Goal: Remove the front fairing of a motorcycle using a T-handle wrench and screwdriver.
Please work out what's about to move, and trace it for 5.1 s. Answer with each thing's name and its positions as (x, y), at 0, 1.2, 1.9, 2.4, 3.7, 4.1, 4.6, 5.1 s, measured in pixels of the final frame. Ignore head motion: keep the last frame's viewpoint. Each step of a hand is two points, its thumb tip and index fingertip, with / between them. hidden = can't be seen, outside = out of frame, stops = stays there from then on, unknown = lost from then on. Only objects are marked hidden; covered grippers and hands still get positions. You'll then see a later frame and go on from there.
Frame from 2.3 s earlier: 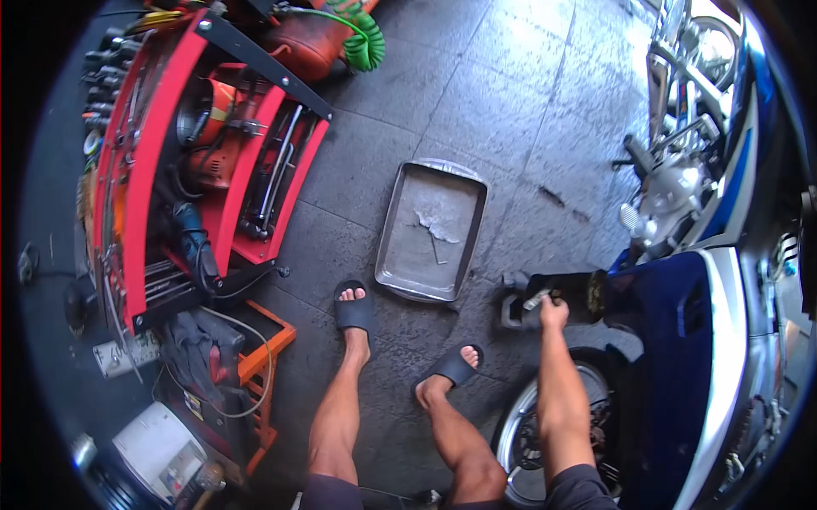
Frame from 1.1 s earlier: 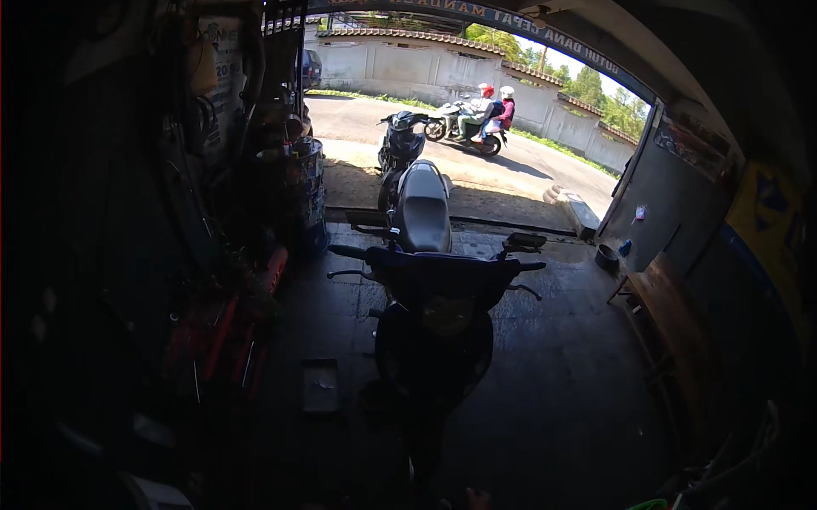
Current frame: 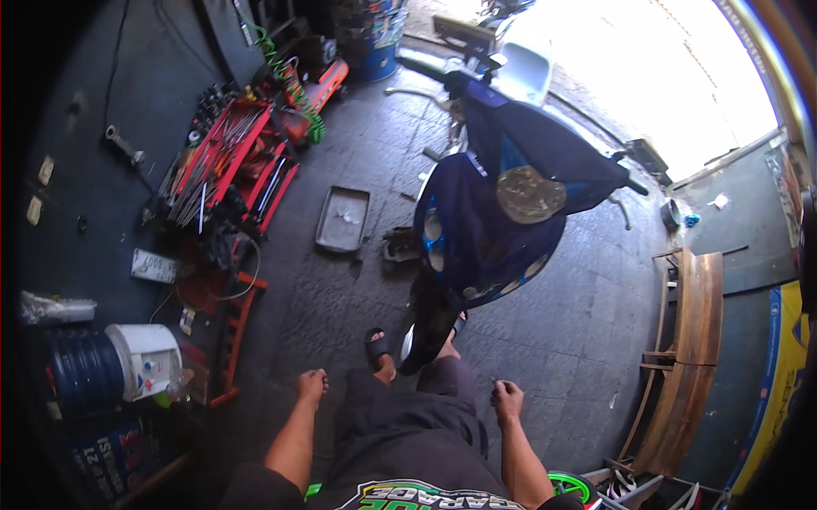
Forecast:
blue front fairing panel: (470, 255) (469, 258) (474, 259) (484, 254) (470, 292) (460, 327) (445, 353) (451, 360)
left hand: (321, 371)/(324, 377) (428, 279)/(444, 274) (432, 278)/(439, 273) (433, 281)/(442, 276) (431, 299)/(445, 298) (418, 315)/(440, 316) (343, 295)/(363, 295) (371, 334)/(381, 353)
right hand: (498, 381)/(496, 383) (521, 229)/(520, 212) (527, 211)/(520, 217) (533, 220)/(528, 220) (514, 258)/(519, 249) (501, 341)/(513, 331) (476, 391)/(488, 380) (480, 400)/(491, 389)

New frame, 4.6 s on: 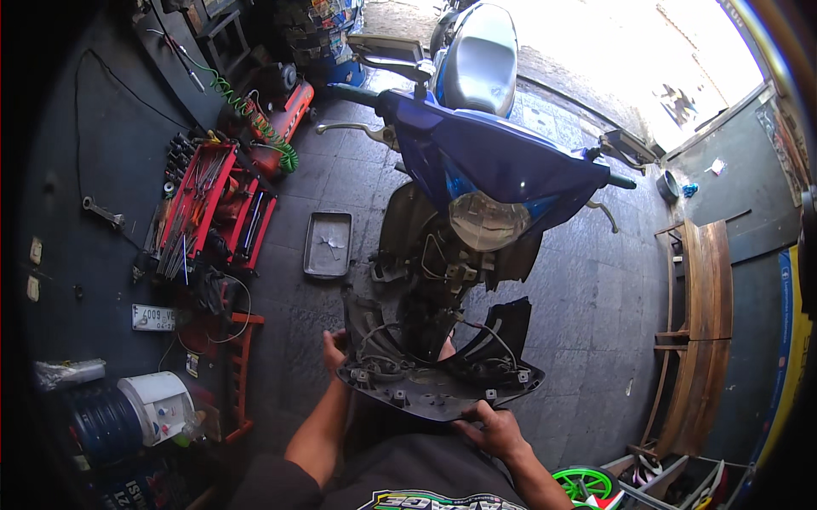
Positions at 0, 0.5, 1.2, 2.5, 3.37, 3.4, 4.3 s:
blue front fairing panel: (437, 376) (435, 387) (437, 388) (426, 389) (429, 382) stops
wiring harness connector: hidden (447, 314) (447, 314) (439, 332) (451, 333) (451, 333) (443, 326)
left hand: (326, 332)/(346, 329) (335, 387)/(355, 397) (371, 419)/(369, 423) (404, 449)/(376, 439) (406, 447)/(379, 441) (406, 447)/(379, 441) (394, 452)/(369, 441)
right hand: (457, 425)/(468, 413) (465, 430)/(476, 419) (475, 437)/(484, 423) (435, 335)/(434, 338) (456, 340)/(446, 342) (456, 341)/(445, 342) (455, 463)/(469, 466)

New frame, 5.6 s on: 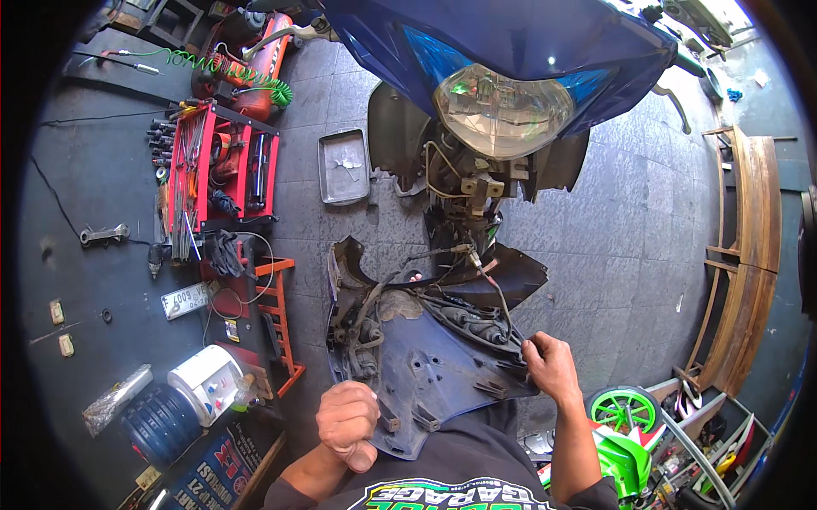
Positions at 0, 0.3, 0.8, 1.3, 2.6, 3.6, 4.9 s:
blue front fairing panel: (429, 349) (428, 348) (427, 347) (431, 352) (441, 368) (446, 374) (432, 370)
left hand: (374, 463)/(364, 433) (373, 471)/(365, 434) (379, 463)/(367, 434) (381, 457)/(368, 435) (361, 465)/(369, 438) (379, 469)/(379, 445) (352, 456)/(361, 437)
right hand: (528, 343)/(530, 348) (519, 340)/(521, 345) (493, 336)/(493, 335) (467, 260)/(477, 238) (461, 295)/(466, 275) (471, 259)/(486, 236) (464, 263)/(477, 253)

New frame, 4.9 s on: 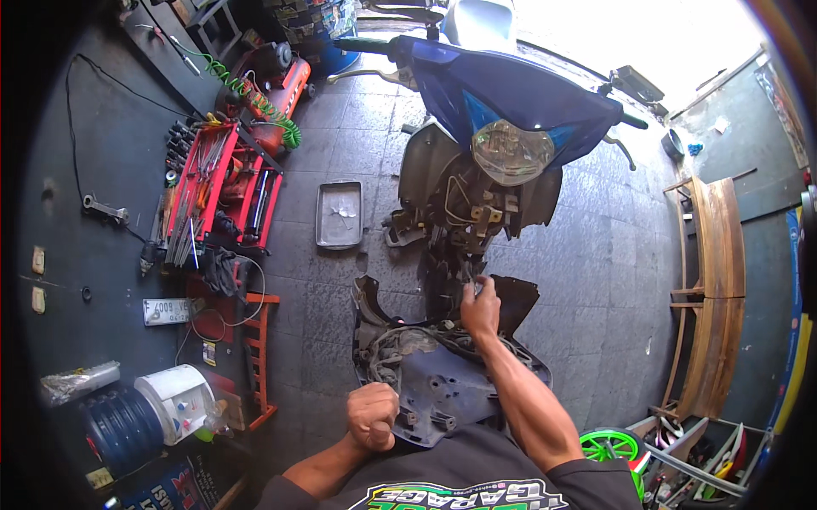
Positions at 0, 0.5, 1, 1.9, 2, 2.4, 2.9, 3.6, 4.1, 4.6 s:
blue front fairing panel: (440, 372) (443, 369) (446, 376) (461, 357) (463, 354) (470, 343) stops
wiring harness connector: (475, 284) (475, 281) (470, 279) (467, 297) (466, 290) (464, 289) (457, 287) (460, 283) (461, 285) (457, 295)
left hand: (388, 427)/(384, 424) (398, 425)/(391, 418) (397, 428)/(391, 420) (412, 400)/(404, 398) unknown
right hand: (465, 283)/(474, 277) (468, 286)/(483, 278) (464, 277)/(475, 278) (471, 290)/(468, 294) (473, 286)/(467, 289) (462, 290)/(456, 289) (458, 292)/(452, 289) (463, 289)/(456, 284) (465, 288)/(458, 290) (462, 296)/(457, 298)

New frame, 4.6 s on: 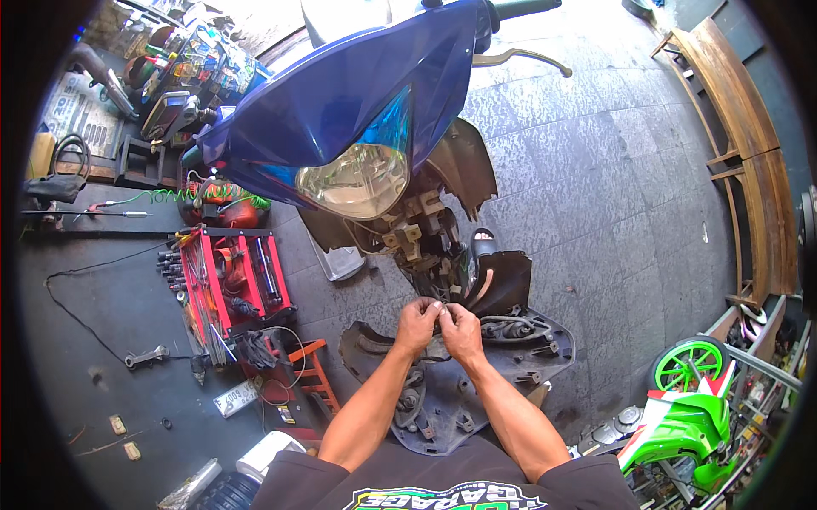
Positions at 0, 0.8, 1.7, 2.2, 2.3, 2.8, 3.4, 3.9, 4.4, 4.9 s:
wiring harness connector: (439, 307) (430, 314) (453, 324) (457, 326) (458, 327) (459, 332) (456, 333) (446, 314) (442, 311) (438, 308)
left hand: (439, 302)/(441, 308) (430, 323)/(434, 312) (446, 327)/(451, 321) (441, 328)/(452, 321) (443, 330)/(453, 324) (451, 332)/(455, 327) (451, 328)/(452, 327) (448, 327)/(449, 326) (435, 300)/(443, 304) (435, 305)/(436, 312)
right hand: (442, 309)/(441, 309) (447, 355)/(439, 356) (449, 342)/(455, 319) (455, 334)/(466, 322) (459, 332)/(465, 325) (465, 331)/(458, 334) (462, 333)/(454, 339) (450, 310)/(452, 311) (439, 308)/(446, 301) (438, 311)/(445, 308)

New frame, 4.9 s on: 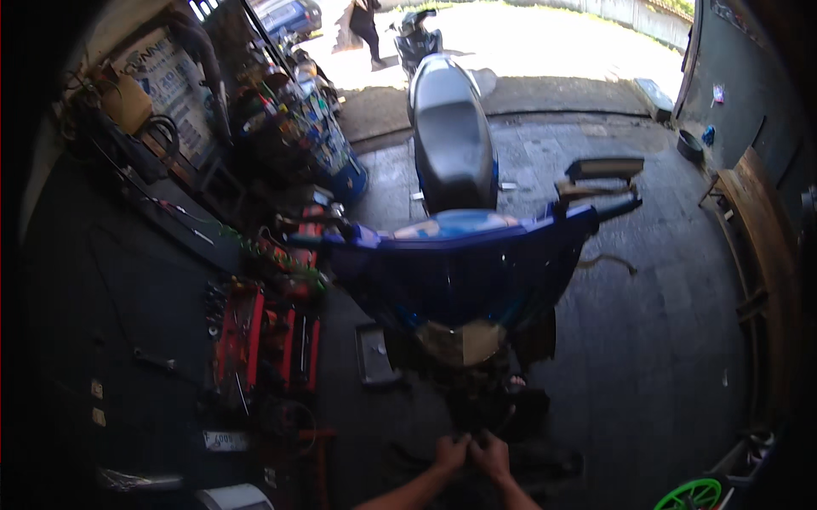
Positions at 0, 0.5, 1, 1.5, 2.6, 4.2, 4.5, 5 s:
wiring harness connector: (471, 437) (475, 439) (478, 440) (480, 442) (474, 450) (463, 463) stops
left hand: (469, 435)/(466, 440) (470, 435)/(480, 442) (470, 439)/(478, 440) (472, 441)/(479, 440) (469, 446)/(473, 449) (462, 452)/(466, 458) (464, 452)/(469, 457) (461, 452)/(468, 451)
right hand: (471, 440)/(478, 439) (482, 438)/(478, 440) (487, 436)/(483, 439) (488, 438)/(485, 441) (482, 446)/(475, 452) (466, 468)/(466, 470) stops

